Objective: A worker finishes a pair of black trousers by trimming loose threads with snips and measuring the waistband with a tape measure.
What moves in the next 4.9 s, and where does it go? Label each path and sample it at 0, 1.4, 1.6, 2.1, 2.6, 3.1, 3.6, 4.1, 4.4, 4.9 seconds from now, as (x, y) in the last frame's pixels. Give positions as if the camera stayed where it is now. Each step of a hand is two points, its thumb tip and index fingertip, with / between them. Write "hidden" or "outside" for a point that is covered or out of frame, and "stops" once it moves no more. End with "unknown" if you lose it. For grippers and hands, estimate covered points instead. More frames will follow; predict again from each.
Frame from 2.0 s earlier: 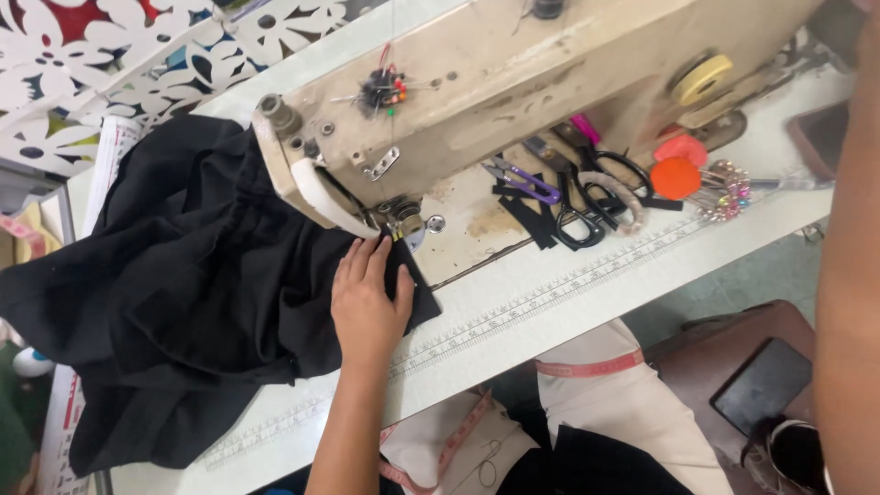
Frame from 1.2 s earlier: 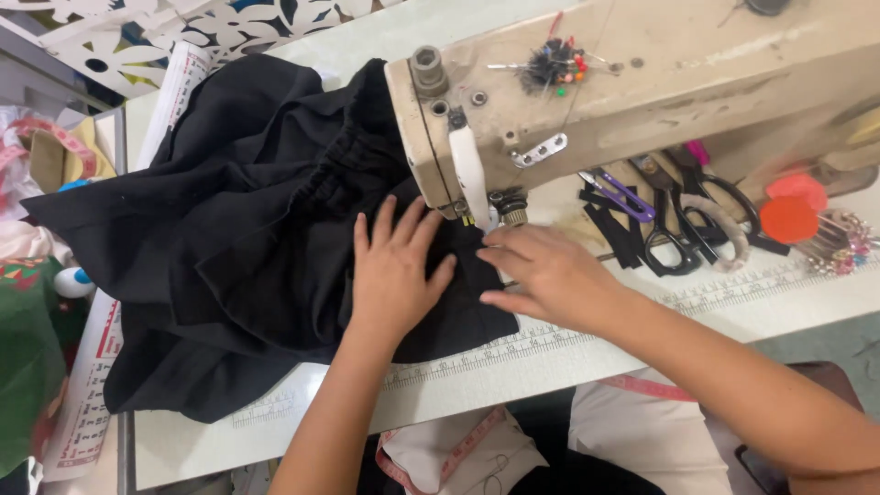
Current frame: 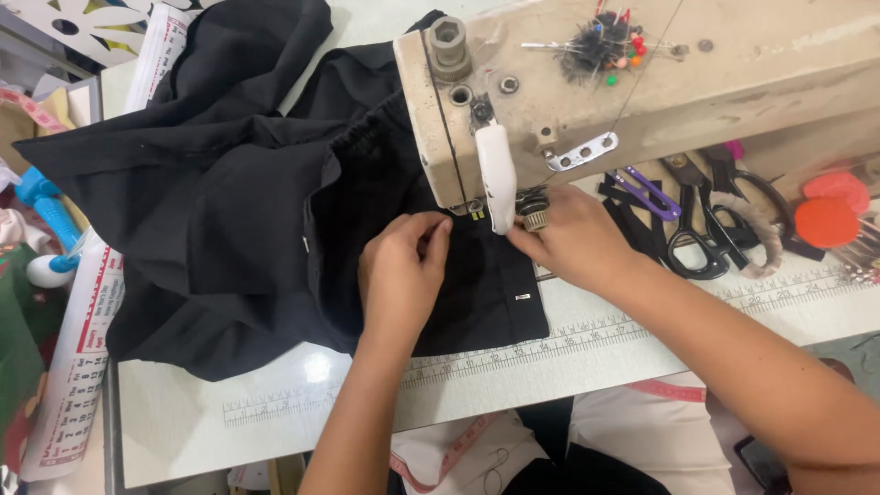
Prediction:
black trousers: (261, 213) (267, 215) (268, 214) (273, 209) (279, 203) stops
left hand: (447, 226)/(447, 224) (475, 241)/(465, 233) (482, 243)/(468, 234) (480, 245)/(471, 239) (480, 242)/(473, 237) (425, 267)/(451, 248) (463, 274)/(470, 242) (463, 271)/(472, 234) (466, 270)/(472, 235) (463, 253)/(471, 220)
right hand: (504, 224)/(527, 224) (489, 239)/(489, 231) (488, 242)/(488, 233) (517, 237)/(515, 207) (492, 243)/(487, 228) (482, 238)/(482, 228) (515, 230)/(525, 230) (517, 296)/(532, 263) (514, 296)/(526, 257) (506, 276)/(508, 245)

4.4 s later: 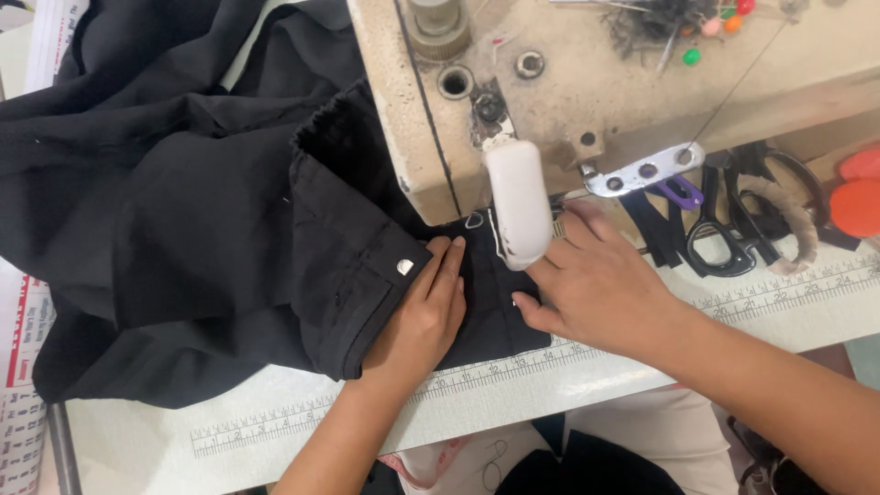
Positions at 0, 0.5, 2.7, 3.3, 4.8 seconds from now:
black trousers: (234, 206) (228, 205) (226, 234) (230, 236) (237, 209)
left hand: (458, 275)/(464, 235) (454, 256)/(462, 216) (546, 267)/(488, 206) (544, 269)/(491, 208) (501, 257)/(433, 192)
right hand: (512, 298)/(525, 252) (503, 277)/(503, 238) outside/(872, 175) outside unknown

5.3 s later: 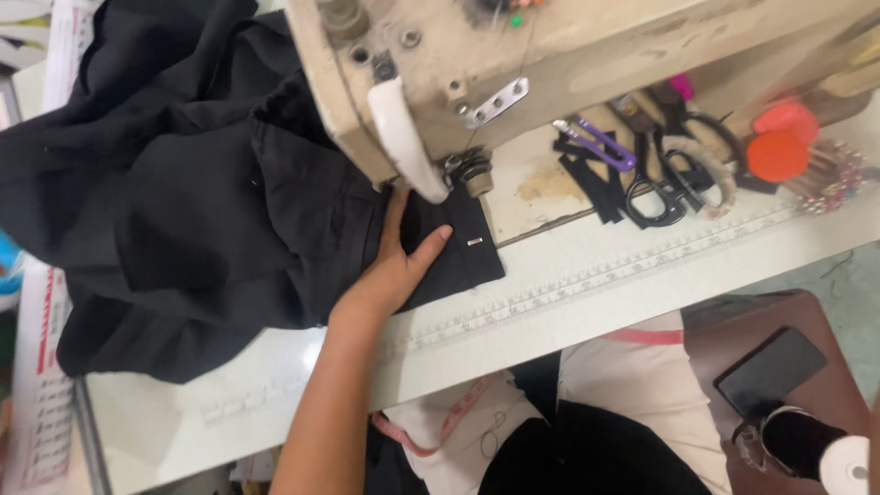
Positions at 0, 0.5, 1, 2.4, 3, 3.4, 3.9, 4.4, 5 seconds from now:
black trousers: (220, 193) (188, 313) (199, 316) (210, 295) (218, 294) (213, 294) (224, 289) (222, 278) (223, 282)
purple thread snips: (598, 143) (598, 143) (572, 130) (470, 305) (551, 269) (478, 287) (555, 265) (511, 273) (534, 257)
left hand: (441, 225)/(395, 173) (407, 351)/(351, 280) (423, 252)/(418, 275) (413, 248)/(422, 230) (418, 292)/(453, 271) (415, 270)/(421, 274) (462, 267)/(464, 277) (459, 258)/(461, 261) (487, 299)/(455, 233)

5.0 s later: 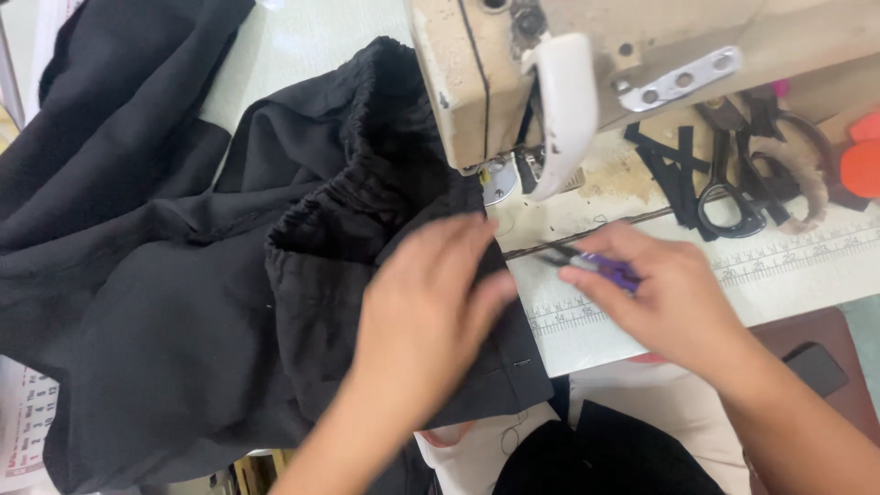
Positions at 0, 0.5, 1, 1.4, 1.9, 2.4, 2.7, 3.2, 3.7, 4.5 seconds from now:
black trousers: (234, 268) (216, 274) (210, 276) (207, 269) (201, 260) (196, 262) (199, 261) (209, 256) (207, 256) (212, 249)
purple thread snips: (591, 264) (525, 295) (438, 282) (427, 292) (456, 291) (432, 287) (429, 299) (451, 297) (449, 281) (507, 251)
left hand: (530, 306)/(499, 228) (334, 341)/(379, 310) (324, 351)/(383, 294) (324, 355)/(380, 297) (288, 315)/(350, 275) (283, 322)/(341, 274) (285, 324)/(340, 275) (280, 329)/(337, 286) (287, 333)/(344, 280) (265, 339)/(321, 286)
right hand: (569, 279)/(580, 257) (522, 317)/(502, 295) (433, 303)/(427, 284) (416, 314)/(413, 301) (447, 307)/(430, 296) (438, 305)/(421, 307) (422, 312)/(415, 307) (442, 313)/(420, 282) (438, 293)/(420, 270) (497, 272)/(490, 235)

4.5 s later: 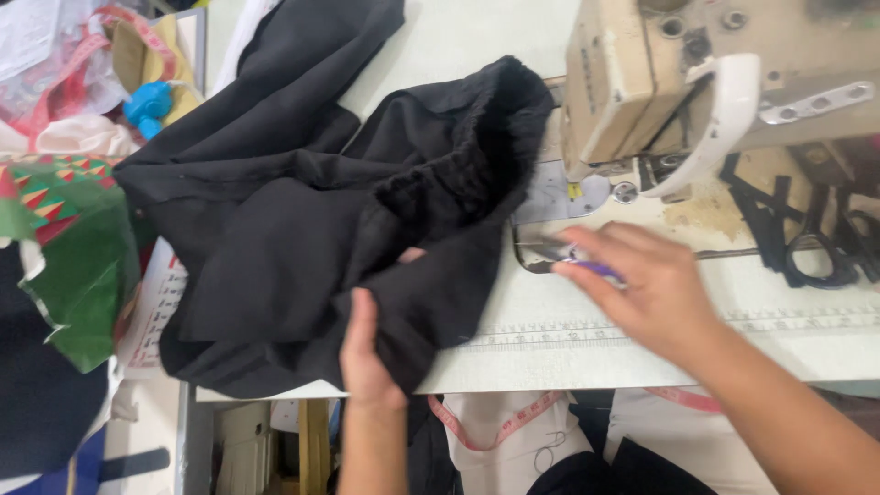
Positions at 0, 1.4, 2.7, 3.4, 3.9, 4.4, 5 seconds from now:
black trousers: (330, 206) (249, 122) (300, 217) (301, 219) (323, 287) (315, 330) (335, 332)
purple thread snips: (575, 257) (768, 199) stops
left hand: (355, 289)/(404, 257) (199, 172)/(227, 124) (320, 188)/(296, 180) (449, 254)/(371, 174) (374, 347)/(336, 286) (242, 439)/(253, 421) (251, 217)/(224, 213)
right hand: (568, 268)/(567, 234) (438, 126)/(436, 101) (481, 366)/(477, 293) (495, 355)/(491, 322) (471, 297)/(445, 253) (406, 259)/(388, 243) outside

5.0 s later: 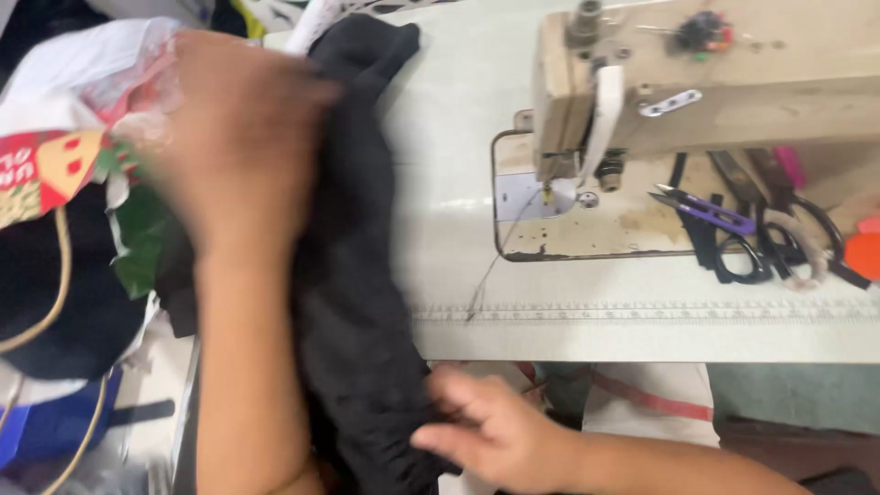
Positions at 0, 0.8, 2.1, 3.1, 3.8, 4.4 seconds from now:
black trousers: (344, 261) (343, 243) (363, 244) (371, 243) (361, 250) (367, 245)
narrow black fabric strip: hidden hidden (585, 217) (538, 232) stops
left hand: (290, 173)/(271, 168) (480, 188)/(473, 177) (534, 259)/(529, 210) (539, 259)/(537, 232) (529, 258)/(522, 232) (528, 257)/(531, 234)
right hand: (418, 439)/(422, 420) (532, 311)/(535, 259) (583, 222)/(569, 214) (542, 237)/(533, 226) (557, 231)/(548, 225) (548, 238)/(546, 235)

